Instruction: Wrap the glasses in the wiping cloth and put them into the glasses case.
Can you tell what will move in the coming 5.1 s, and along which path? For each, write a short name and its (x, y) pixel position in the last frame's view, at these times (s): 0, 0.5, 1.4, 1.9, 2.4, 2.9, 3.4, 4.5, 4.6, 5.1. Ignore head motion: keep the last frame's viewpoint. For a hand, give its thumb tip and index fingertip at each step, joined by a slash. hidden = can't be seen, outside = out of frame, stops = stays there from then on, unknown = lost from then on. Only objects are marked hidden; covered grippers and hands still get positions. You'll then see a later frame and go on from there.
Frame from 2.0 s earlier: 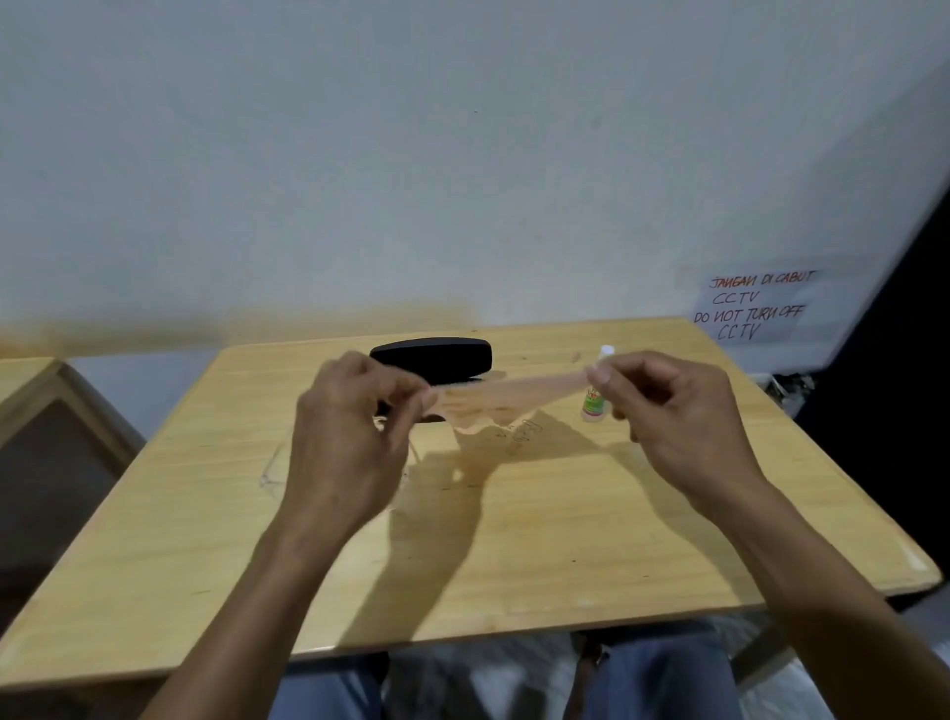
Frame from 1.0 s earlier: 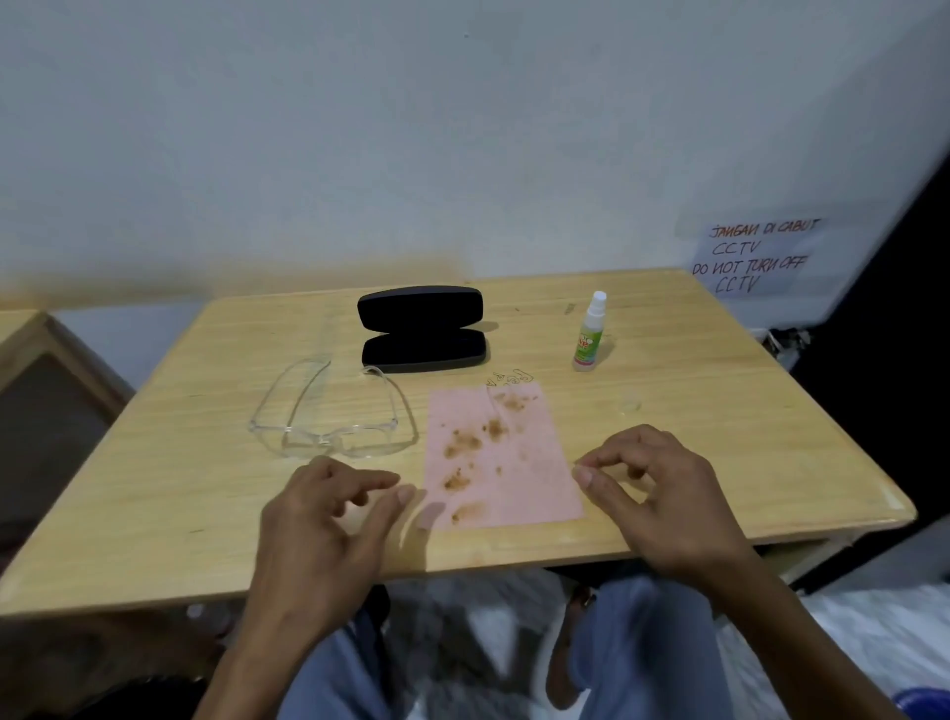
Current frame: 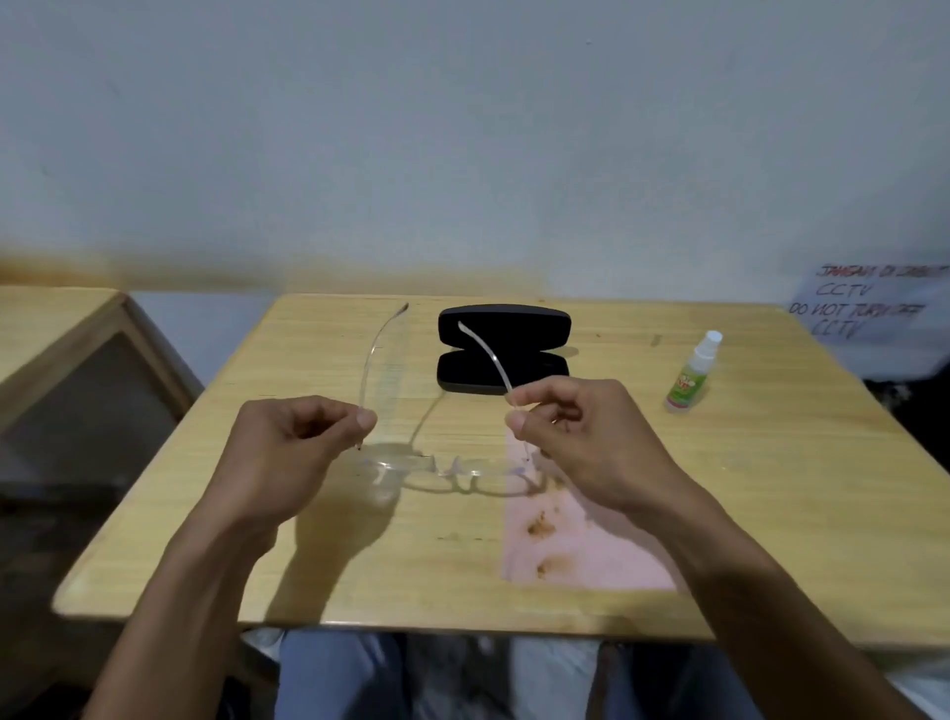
pink stained wiping cloth: (576, 537) (576, 537) (576, 537) (585, 506) (588, 504) (592, 528) (591, 525) (594, 502) (595, 498) (592, 491)
clear-framed glasses: (447, 462) (595, 484) stops
left hand: (373, 416)/(372, 425) (522, 476)/(517, 468) (471, 454)/(478, 438) (519, 418)/(514, 415) (511, 415)/(508, 428) (499, 464)/(501, 484) (500, 465)/(493, 495) (521, 498)/(519, 489) (523, 484)/(520, 483) (510, 475)/(509, 496)
right hand: (511, 417)/(507, 405) (668, 476)/(669, 472) (700, 462)/(688, 445) (624, 415)/(620, 415) (623, 414)/(629, 428) (655, 469)/(654, 490) (662, 449)/(653, 472) (660, 518)/(668, 510) (656, 505)/(664, 500) (654, 477)/(661, 490)

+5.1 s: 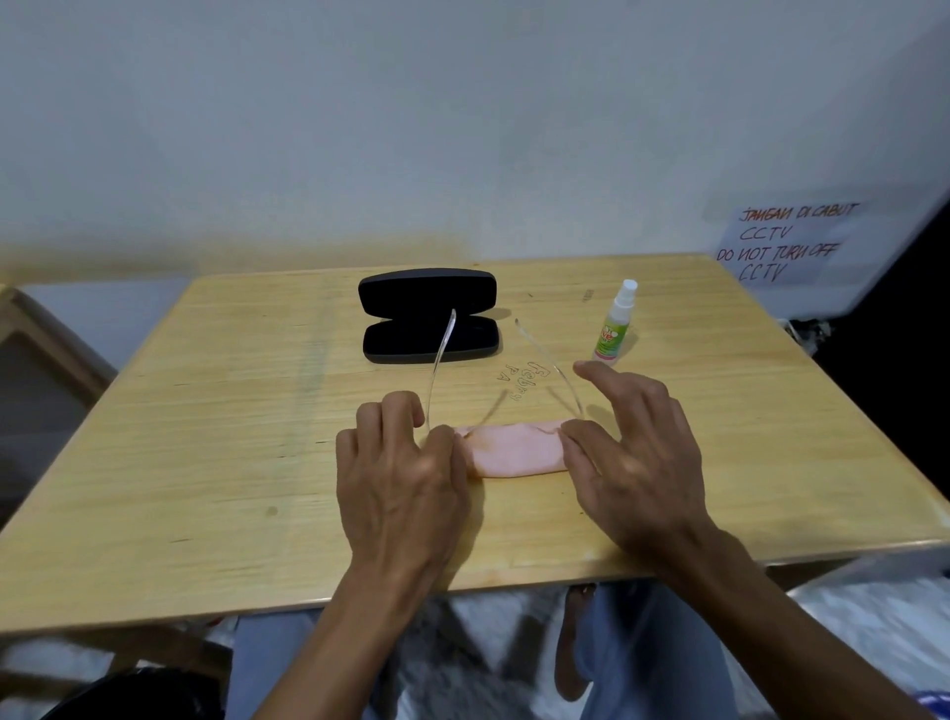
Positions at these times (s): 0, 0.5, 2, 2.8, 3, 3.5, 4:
pink stained wiping cloth: (515, 448) (515, 449) (528, 448) (519, 449) (518, 449) (464, 374) (425, 331)
clear-framed glasses: (508, 436) (509, 438) (525, 447) (519, 447) (518, 450) (464, 376) (425, 329)
left hand: (436, 442)/(434, 462) (428, 434)/(425, 424) (487, 454)/(482, 437) (459, 451)/(470, 428) (460, 451)/(469, 435) (412, 379)/(414, 370) (381, 330)/(384, 323)
right hand: (577, 430)/(584, 441) (587, 430)/(594, 416) (587, 465)/(591, 418) (579, 464)/(570, 440) (575, 465)/(576, 451) (527, 379)/(531, 376) (475, 333)/(480, 329)

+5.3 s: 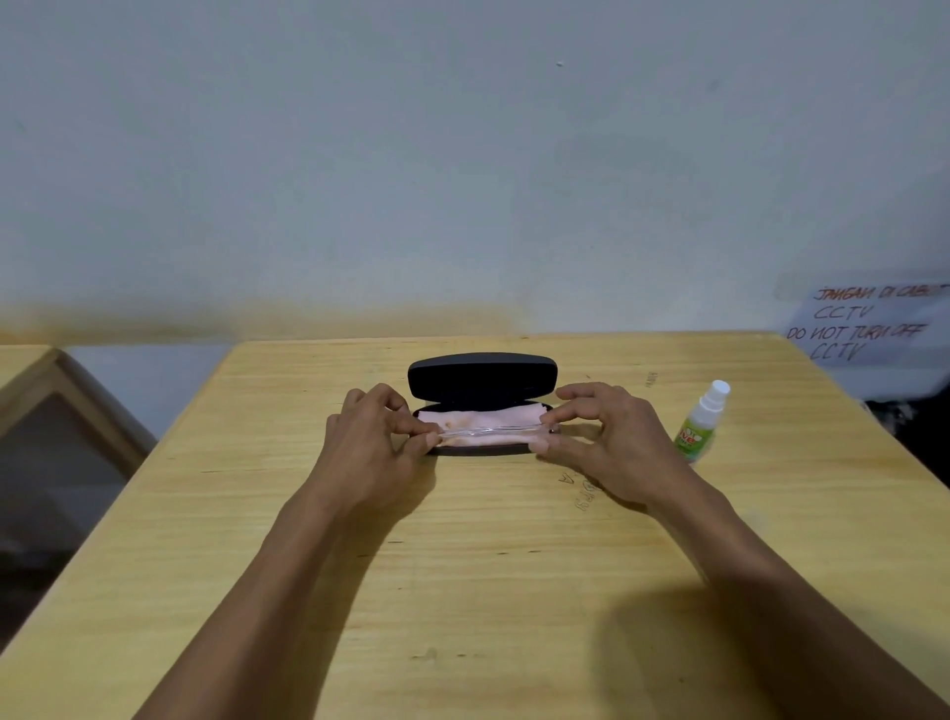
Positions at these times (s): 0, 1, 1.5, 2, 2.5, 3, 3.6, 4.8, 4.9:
black glasses case: (482, 401) (484, 403) (483, 404) (483, 405) (483, 404) (484, 407) (483, 409) (484, 423) (484, 422)
left hand: (436, 426)/(437, 422) (449, 454)/(417, 350) (449, 455)/(417, 354) (444, 449)/(414, 354) (447, 450)/(420, 353) (445, 449)/(425, 363) (446, 450)/(426, 367) (444, 450)/(437, 394) (446, 447)/(438, 393)
right hand: (536, 441)/(541, 419) (533, 454)/(543, 346) (532, 456)/(545, 348) (533, 455)/(541, 356) (532, 456)/(540, 354) (532, 456)/(538, 367) (533, 455)/(540, 370) (534, 452)/(536, 406) (535, 452)/(534, 406)

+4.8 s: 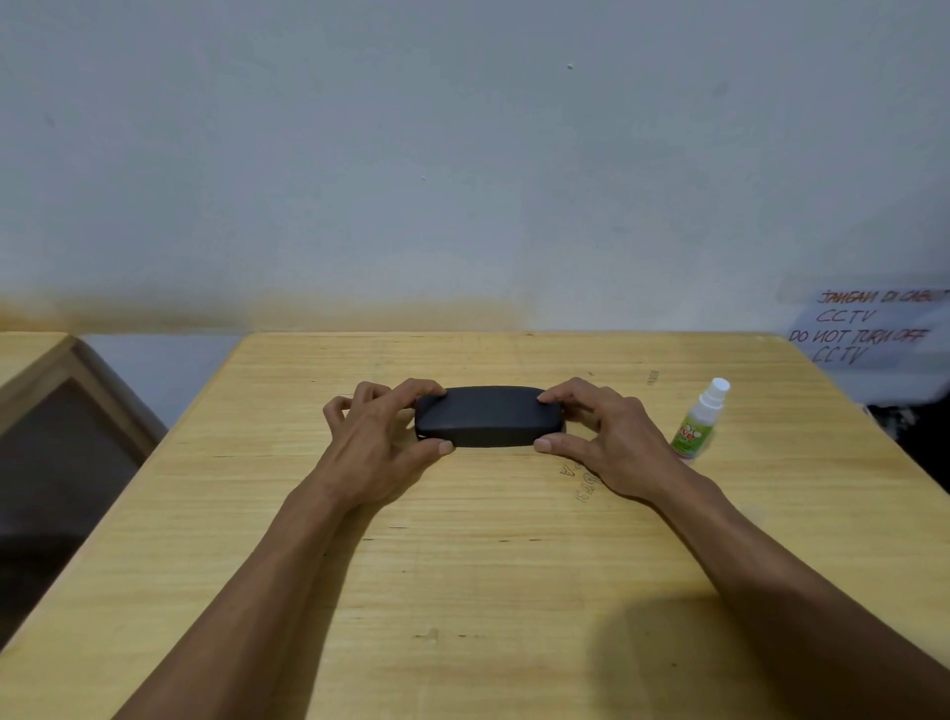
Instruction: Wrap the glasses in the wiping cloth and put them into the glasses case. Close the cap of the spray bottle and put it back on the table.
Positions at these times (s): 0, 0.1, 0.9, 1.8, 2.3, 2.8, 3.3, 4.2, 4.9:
black glasses case: (488, 416) (489, 415) (481, 331) stops
small spray bottle with green label: (701, 419) (701, 419) (701, 419) (701, 419) (701, 419) (702, 419) (700, 426) (730, 465) (703, 449)
clear plastic bottle cap: (750, 512) (750, 512) (750, 512) (750, 512) (750, 512) (748, 513) (800, 437) (770, 424) (734, 404)
left hand: (449, 441)/(443, 386) (450, 437)/(444, 385) (448, 344)/(446, 313) (456, 365)/(442, 328) (659, 444)/(635, 397) (725, 439)/(698, 404) (704, 443)/(701, 416) (730, 480)/(732, 461) (671, 480)/(635, 424)
right hand: (537, 445)/(539, 400) (537, 445)/(537, 400) (522, 344)/(525, 317) (532, 371)/(535, 340) (773, 510)/(777, 480) (739, 523)/(743, 498) (793, 445)/(797, 427) (769, 438)/(775, 412) (718, 428)/(733, 389)

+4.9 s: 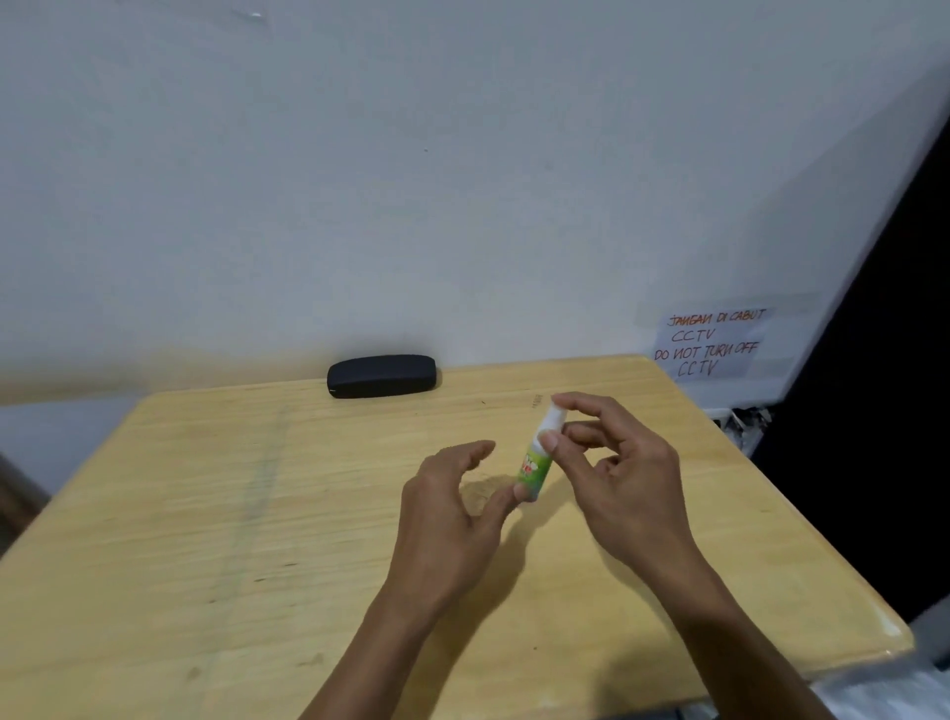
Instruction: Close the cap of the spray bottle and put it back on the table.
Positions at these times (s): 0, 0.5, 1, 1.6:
small spray bottle with green label: (539, 454) (508, 382) (483, 358) (482, 356)
clear plastic bottle cap: (555, 414) (519, 351) (487, 330) (486, 330)
left hand: (520, 484)/(494, 440) (416, 452)/(391, 443) (416, 450)/(388, 428) (415, 452)/(388, 438)
right hand: (546, 435)/(553, 402) (511, 360)/(515, 341) (488, 337)/(486, 321) (485, 342)/(503, 319)

